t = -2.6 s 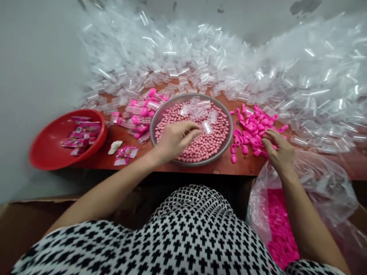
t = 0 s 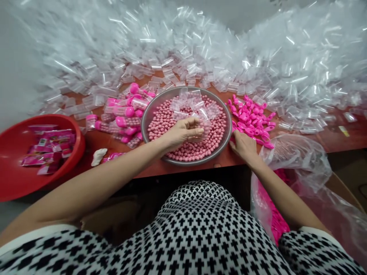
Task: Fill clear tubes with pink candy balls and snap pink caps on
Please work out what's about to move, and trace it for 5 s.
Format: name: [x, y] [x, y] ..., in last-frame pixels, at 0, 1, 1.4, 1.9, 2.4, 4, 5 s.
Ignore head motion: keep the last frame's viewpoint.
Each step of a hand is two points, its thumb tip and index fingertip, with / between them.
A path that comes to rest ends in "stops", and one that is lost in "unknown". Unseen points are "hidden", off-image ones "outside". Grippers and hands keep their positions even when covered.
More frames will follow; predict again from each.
pink flip cap: [233, 137] [249, 130] [206, 143] [204, 131] [203, 134] hidden hidden
left hand: [206, 133]/[203, 126] [209, 135]/[209, 131] [201, 132]/[203, 129] [200, 136]/[204, 131] [199, 136]/[205, 134] [116, 94]/[109, 82] [195, 120]/[203, 122]
right hand: [232, 140]/[233, 136] [232, 129]/[238, 129] [204, 136]/[202, 125] [203, 136]/[199, 124] [203, 136]/[198, 131] [221, 108]/[217, 110] [238, 130]/[236, 130]

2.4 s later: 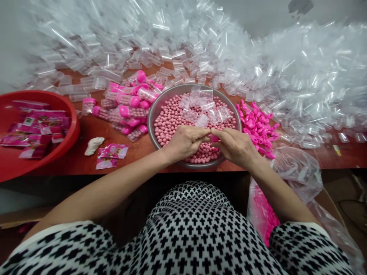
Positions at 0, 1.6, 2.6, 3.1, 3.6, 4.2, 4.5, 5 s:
clear plastic tube: hidden hidden [210, 119] [199, 134] [213, 125] [210, 124] [210, 129] [215, 132]
pink flip cap: hidden hidden [240, 135] [239, 129] [239, 136] [245, 124] [227, 126] [240, 120]
left hand: [211, 139]/[217, 137] [128, 81]/[121, 66] [204, 121]/[211, 124] [196, 134]/[192, 139] [219, 131]/[213, 127] [222, 134]/[218, 129] [221, 136]/[221, 131] [213, 136]/[212, 139]
right hand: [215, 140]/[209, 133] [240, 114]/[232, 114] [243, 136]/[241, 137] [239, 139]/[232, 135] [237, 137]/[239, 137] [243, 131]/[245, 122] [226, 133]/[220, 122] [237, 124]/[238, 111]

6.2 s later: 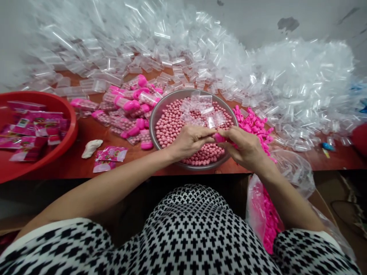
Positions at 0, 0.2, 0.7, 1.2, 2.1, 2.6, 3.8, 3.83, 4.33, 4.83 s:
clear plastic tube: [210, 136] [211, 137] [206, 128] [209, 131] [206, 130] [205, 127] [201, 123] [201, 123] [200, 123] hidden
pink flip cap: [219, 137] [219, 139] [222, 129] [220, 132] [216, 131] [215, 124] [211, 119] [211, 119] [209, 117] hidden
left hand: [217, 140]/[222, 136] [217, 141]/[223, 139] [219, 132]/[220, 130] [215, 135]/[219, 130] [213, 129]/[218, 130] [212, 127]/[217, 127] [206, 120]/[212, 118] [206, 120]/[212, 119] [208, 118]/[213, 119] [153, 88]/[154, 84]
right hand: [220, 142]/[217, 140] [219, 143]/[215, 140] [243, 134]/[232, 125] [223, 125]/[213, 128] [218, 121]/[208, 120] [219, 116]/[211, 125] [209, 113]/[199, 112] [209, 112]/[200, 113] [210, 104]/[196, 109] [222, 117]/[218, 116]

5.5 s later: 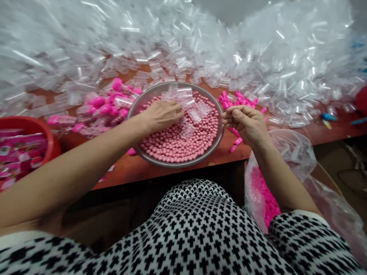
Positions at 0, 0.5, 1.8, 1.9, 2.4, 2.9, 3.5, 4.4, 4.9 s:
clear plastic tube: [179, 113] [177, 140] [188, 128] [189, 129] [190, 131] [189, 133] [187, 128] [145, 103] hidden
pink flip cap: [236, 145] [235, 147] [235, 138] [236, 137] [196, 129] [194, 131] [199, 125] [150, 95] hidden
left hand: [179, 117]/[183, 120] [172, 137]/[168, 144] [196, 131]/[199, 125] [198, 132]/[200, 126] [196, 135]/[199, 137] [194, 132]/[199, 131] [194, 130]/[200, 127] [152, 100]/[158, 95] [187, 121]/[171, 128]
right hand: [235, 110]/[229, 112] [242, 146]/[233, 142] [234, 143]/[235, 145] [232, 141]/[234, 140] [199, 132]/[194, 124] [197, 134]/[194, 134] [213, 121]/[208, 117] [208, 95]/[196, 109] [231, 108]/[228, 108]

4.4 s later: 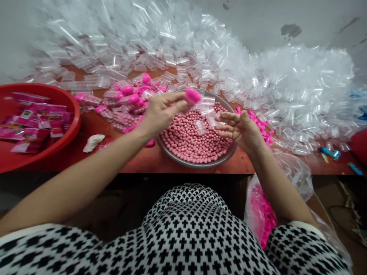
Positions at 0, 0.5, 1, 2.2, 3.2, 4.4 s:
clear plastic tube: hidden [201, 126] [202, 118] [218, 129] [218, 134] [213, 128]
pink flip cap: hidden hidden [248, 145] [238, 146] [237, 139] [223, 134]
left hand: [190, 101]/[193, 97] [206, 126]/[189, 129] [201, 125]/[200, 121] [228, 133]/[221, 131] [225, 136]/[221, 136] [219, 130]/[221, 129]
right hand: [242, 108]/[221, 116] [255, 123]/[249, 122] [250, 141]/[248, 141] [237, 147]/[232, 145] [232, 145]/[227, 145] [226, 128]/[221, 124]

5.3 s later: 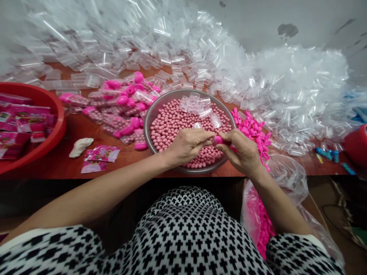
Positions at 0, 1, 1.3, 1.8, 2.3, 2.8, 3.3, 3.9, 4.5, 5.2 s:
clear plastic tube: [209, 140] [209, 136] [208, 135] [133, 78] hidden hidden hidden hidden hidden hidden
pink flip cap: [218, 140] [220, 136] [218, 135] [147, 77] hidden hidden hidden hidden hidden hidden
clear plastic tube: hidden hidden hidden hidden [204, 127] [198, 140] [214, 137] [210, 132] [211, 135] [212, 139]
pink flip cap: hidden hidden hidden hidden [251, 158] [244, 155] [243, 156] [235, 150] [244, 146] [221, 139]
left hand: [213, 142]/[218, 141] [213, 138]/[219, 135] [212, 136]/[219, 135] [154, 80]/[149, 68] [202, 131]/[203, 134] [196, 139]/[193, 145] [220, 141]/[216, 136] [219, 137]/[218, 131] [218, 141]/[217, 139] [217, 143]/[219, 146]
right hand: [218, 145]/[216, 142] [227, 130]/[211, 132] [217, 130]/[211, 131] [238, 116]/[226, 119] [270, 136]/[263, 135] [249, 159]/[249, 157] [248, 159]/[241, 152] [236, 152]/[237, 150] [238, 144]/[248, 149] [215, 146]/[227, 141]

